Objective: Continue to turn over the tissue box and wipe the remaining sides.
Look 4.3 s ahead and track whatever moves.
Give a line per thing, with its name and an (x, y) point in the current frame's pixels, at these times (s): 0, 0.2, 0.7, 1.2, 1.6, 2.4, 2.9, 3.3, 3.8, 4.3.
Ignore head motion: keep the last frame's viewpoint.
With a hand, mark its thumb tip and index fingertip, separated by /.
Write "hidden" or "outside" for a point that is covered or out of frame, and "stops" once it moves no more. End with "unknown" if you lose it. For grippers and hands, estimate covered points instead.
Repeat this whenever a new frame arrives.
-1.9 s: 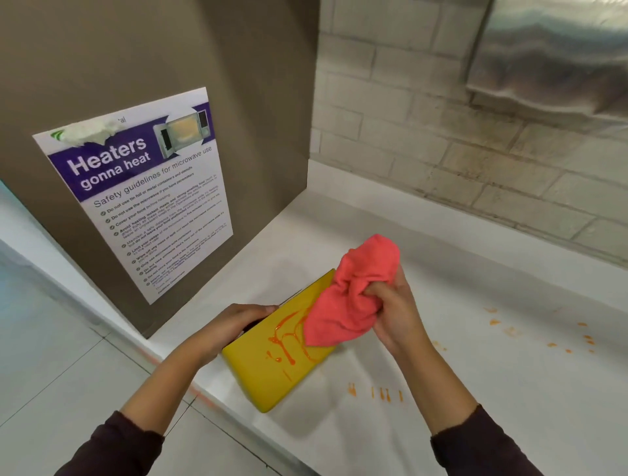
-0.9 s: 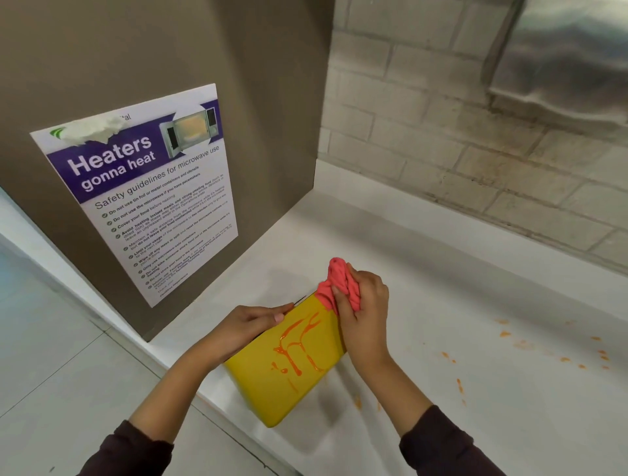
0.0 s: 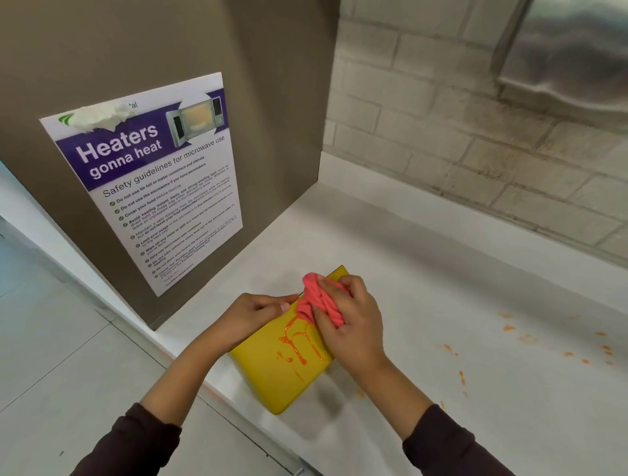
yellow tissue box: (289, 347) (296, 349) (303, 343) (304, 336) (302, 339) (307, 338) stops
red cleaning cloth: (319, 299) (337, 302) (321, 313) (311, 311) (341, 301) (316, 325) (328, 323) (315, 358) (310, 336) (332, 339)
left hand: (289, 303)/(303, 299) (296, 306)/(305, 296) (297, 304)/(309, 298) (294, 297)/(304, 298) (297, 298)/(306, 294) (300, 294)/(307, 309) (302, 295)/(307, 309) stops
right hand: (315, 298)/(316, 273) (335, 304)/(336, 280) (317, 313)/(320, 300) (312, 305)/(312, 296) (344, 293)/(345, 297) (316, 317)/(311, 307) (328, 312)/(321, 304) (312, 350)/(301, 332) (308, 325)/(302, 309) (332, 326)/(324, 319)

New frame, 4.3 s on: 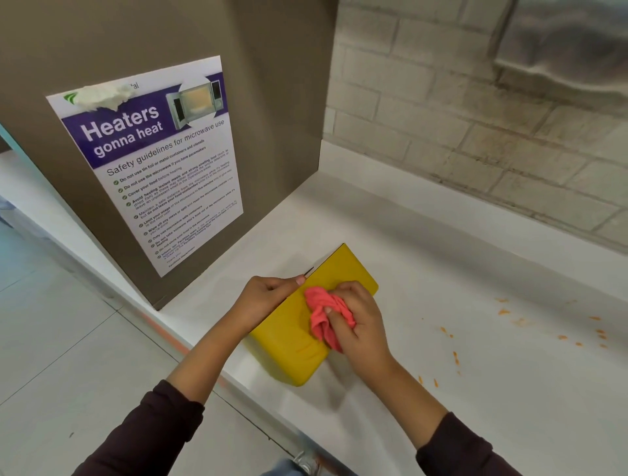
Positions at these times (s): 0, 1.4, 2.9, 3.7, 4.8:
yellow tissue box: (308, 316) (309, 313) (330, 290) (318, 290) (318, 311)
red cleaning cloth: (328, 316) (379, 318) (394, 332) (426, 308) (354, 251)
left hand: (302, 277)/(306, 290) (312, 273)/(311, 295) (306, 310)/(321, 277) (310, 301)/(307, 276) (295, 288)/(313, 269)
right hand: (328, 302)/(320, 297) (391, 307)/(371, 296) (399, 323)/(376, 314) (420, 309)/(429, 292) (340, 273)/(332, 256)

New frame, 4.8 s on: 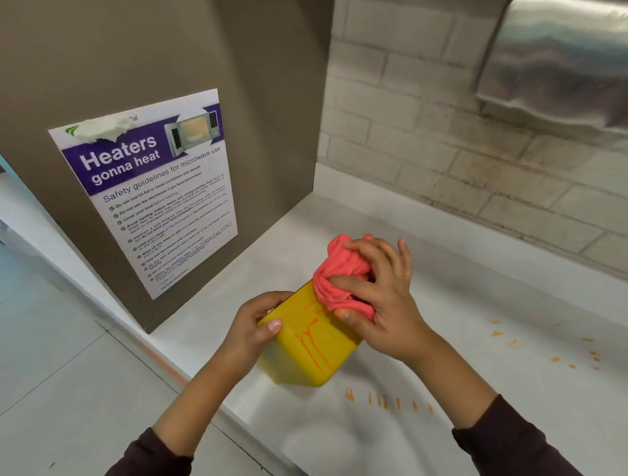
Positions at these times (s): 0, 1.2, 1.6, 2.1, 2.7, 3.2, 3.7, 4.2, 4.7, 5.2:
yellow tissue box: (307, 336) (314, 336) (321, 340) (328, 336) (324, 330) (322, 330) (318, 327) (315, 325) (330, 319) (340, 322)
red cleaning cloth: (343, 276) (358, 308) (355, 293) (370, 300) (365, 306) (349, 319) (327, 327) (346, 305) (330, 342) (367, 378)
left hand: (285, 313)/(304, 293) (293, 315)/(308, 303) (303, 320)/(313, 304) (304, 320)/(315, 306) (295, 314)/(308, 308) (297, 312)/(307, 310) (290, 307)/(305, 308) (290, 305)/(303, 303) (302, 312)/(302, 319) (306, 317)/(311, 317)
right hand: (330, 298)/(322, 280) (348, 309)/(345, 281) (346, 276)/(339, 258) (361, 278)/(357, 268) (359, 286)/(352, 277) (342, 315)/(334, 301) (319, 329)/(311, 316) (338, 287)/(327, 277) (324, 346)/(307, 330) (358, 381)/(346, 371)

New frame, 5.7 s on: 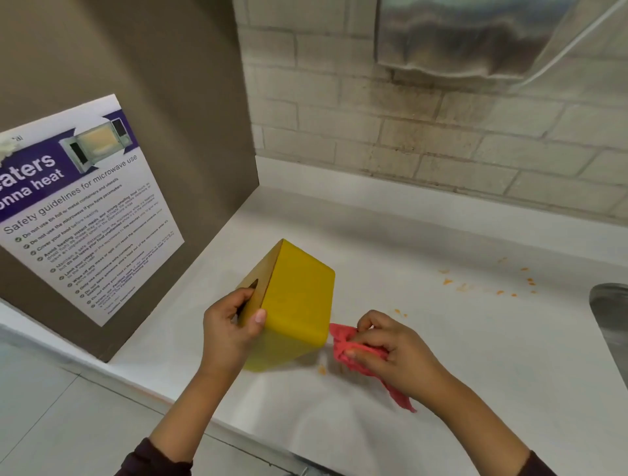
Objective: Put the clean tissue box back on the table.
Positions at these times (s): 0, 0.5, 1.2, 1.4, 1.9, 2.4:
yellow tissue box: (289, 304) (305, 277) (400, 228) (412, 220) (413, 222) (437, 238)
red cleaning cloth: (361, 355) (397, 354) (458, 337) (470, 332) (480, 342) outside
left hand: (261, 302)/(269, 300) (352, 294)/(329, 276) (444, 253)/(413, 242) (456, 246)/(427, 236) (451, 230)/(425, 218) (561, 355)/(555, 358)
right hand: (343, 352)/(341, 352) (403, 312)/(391, 318) (468, 300)/(457, 314) (481, 296)/(475, 311) (493, 305)/(483, 316) outside

